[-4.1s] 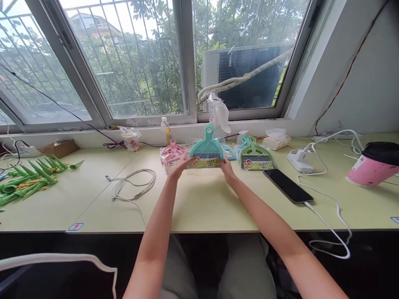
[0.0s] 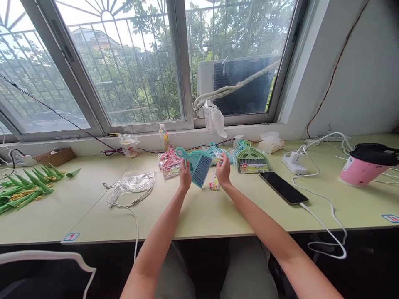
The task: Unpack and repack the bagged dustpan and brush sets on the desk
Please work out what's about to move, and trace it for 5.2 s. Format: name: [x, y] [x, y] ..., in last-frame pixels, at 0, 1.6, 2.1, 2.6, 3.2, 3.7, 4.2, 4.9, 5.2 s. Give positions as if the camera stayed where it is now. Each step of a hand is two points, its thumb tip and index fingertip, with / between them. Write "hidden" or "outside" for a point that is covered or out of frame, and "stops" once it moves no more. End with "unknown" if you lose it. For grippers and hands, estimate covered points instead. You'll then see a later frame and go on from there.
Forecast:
teal dustpan: [197, 165] [190, 187] [189, 186] [191, 187] [215, 194] [215, 187] [216, 183] [206, 174] [194, 162]
teal hand brush: [198, 167] [227, 185] [229, 185] [230, 182] [217, 192] [217, 186] [219, 182] [207, 175] [195, 163]
left hand: [188, 159]/[188, 159] [186, 175]/[180, 177] [181, 167]/[180, 172] [184, 175]/[182, 179] [193, 178]/[197, 168] [196, 182]/[203, 178] [197, 181]/[203, 179] unknown
right hand: [215, 162]/[215, 154] [221, 177]/[226, 173] [226, 176]/[232, 175] [218, 173]/[226, 175] [209, 186]/[212, 184] [207, 182]/[209, 179] [207, 178]/[209, 177] [206, 163]/[206, 164] [218, 164]/[214, 162]

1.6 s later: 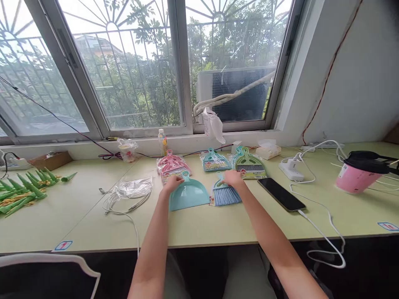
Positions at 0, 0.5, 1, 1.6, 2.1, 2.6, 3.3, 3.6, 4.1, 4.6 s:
teal dustpan: [188, 194] [187, 193] [189, 194] [214, 202] [213, 195] [214, 190] [205, 180] [193, 168] [183, 168] [182, 169]
teal hand brush: [225, 192] [228, 192] [228, 189] [216, 199] [215, 193] [217, 189] [205, 182] [194, 169] [185, 168] [184, 169]
left hand: [184, 181]/[178, 183] [180, 173]/[179, 178] [183, 181]/[180, 186] [192, 184]/[195, 175] [194, 188]/[202, 184] [195, 187]/[201, 186] unknown
right hand: [219, 183]/[225, 180] [224, 183]/[230, 182] [217, 180]/[224, 182] [207, 193]/[211, 191] [205, 189]/[207, 186] [206, 185]/[207, 184] [204, 170]/[204, 170] [216, 170]/[213, 169] [206, 190]/[202, 184] unknown

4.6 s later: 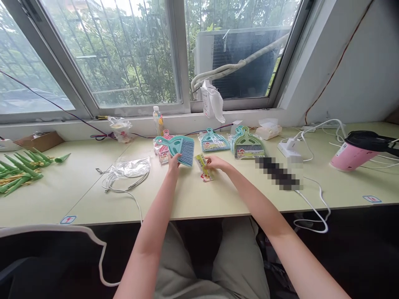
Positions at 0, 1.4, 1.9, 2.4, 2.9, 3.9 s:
teal dustpan: [180, 149] [192, 149] [193, 149] [201, 145] [201, 146] [194, 158]
teal hand brush: [181, 149] [193, 149] [194, 148] [202, 144] [202, 145] [195, 157]
colorful paper label: hidden [200, 153] [202, 152] [208, 146] [208, 147] [201, 157]
clear plastic bag: [129, 169] [129, 169] [129, 169] [129, 169] [165, 149] [165, 153]
left hand: [181, 155]/[175, 148] [197, 157]/[189, 147] [197, 156]/[189, 146] [155, 157]/[151, 153] [167, 157]/[174, 154] [174, 157]/[171, 160]

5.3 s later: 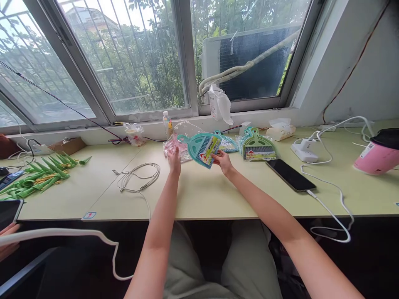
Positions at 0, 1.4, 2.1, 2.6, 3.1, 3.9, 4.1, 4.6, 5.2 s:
clear plastic bag: [184, 140] [202, 144] [206, 144] [209, 144] [211, 147] [206, 146] [209, 146] stops
left hand: [178, 146]/[168, 144] [205, 160]/[200, 148] [205, 162]/[200, 149] [207, 162]/[202, 149] [210, 164]/[205, 150] [204, 161]/[201, 150] [209, 162]/[205, 151] [206, 154]/[205, 150] [210, 161]/[203, 149]
right hand: [209, 153]/[213, 151] [211, 156]/[214, 152] [216, 148]/[217, 149] [217, 147]/[219, 148] [220, 148]/[220, 150] [210, 154]/[214, 149] [212, 153]/[217, 149] [211, 155]/[217, 150] [211, 156]/[218, 151]

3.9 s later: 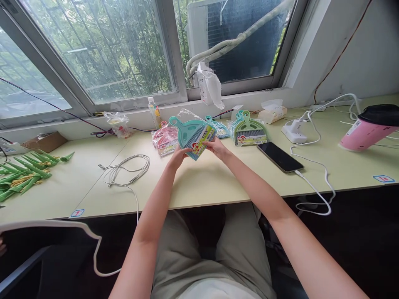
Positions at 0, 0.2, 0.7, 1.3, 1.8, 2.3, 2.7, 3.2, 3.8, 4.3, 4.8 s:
teal dustpan: [194, 136] [197, 136] [197, 137] [198, 137] [198, 137] [197, 137] [196, 137] [197, 136] [200, 134] [199, 133] [202, 130]
teal hand brush: [195, 136] [198, 136] [197, 136] [198, 136] [198, 136] [198, 137] [197, 136] [197, 135] [200, 133] [199, 133] [202, 130]
clear plastic bag: [194, 133] [197, 133] [196, 133] [198, 134] [198, 133] [198, 133] [197, 133] [198, 132] [200, 132] [200, 131] [203, 129]
left hand: [194, 149]/[191, 138] [198, 150]/[195, 139] [196, 142]/[195, 138] [200, 149]/[193, 137] [200, 152]/[192, 136] [199, 152]/[191, 135] [197, 151]/[189, 135] [199, 149]/[197, 139] [199, 147]/[202, 142] [194, 142]/[192, 134] [198, 142]/[199, 137]
right hand: [200, 142]/[204, 136] [202, 141]/[208, 136] [201, 142]/[208, 137] [201, 144]/[208, 138] [210, 134]/[210, 136] [207, 134]/[209, 134] [206, 138]/[208, 135] [203, 138]/[209, 135] [206, 138]/[211, 134] [205, 138]/[209, 136] [207, 135]/[210, 132]

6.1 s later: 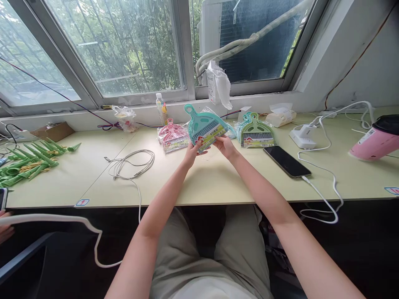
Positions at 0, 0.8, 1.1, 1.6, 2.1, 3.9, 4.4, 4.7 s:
teal dustpan: [206, 129] [206, 130] [206, 130] [205, 130] [205, 131] [192, 134] [194, 137] [196, 137]
teal hand brush: [206, 129] [206, 130] [206, 130] [205, 130] [205, 131] [192, 134] [194, 136] [196, 136]
colorful paper label: [210, 136] [210, 137] [210, 138] [209, 138] [209, 137] [195, 142] [195, 145] [197, 145]
clear plastic bag: [207, 128] [207, 129] [207, 129] [206, 130] [206, 130] [193, 134] [195, 136] [196, 136]
right hand: [214, 136]/[214, 130] [213, 136]/[213, 130] [214, 137]/[214, 130] [210, 140]/[211, 133] [209, 140]/[212, 133] [212, 142]/[209, 132] [208, 140]/[207, 139] [210, 138]/[207, 140]

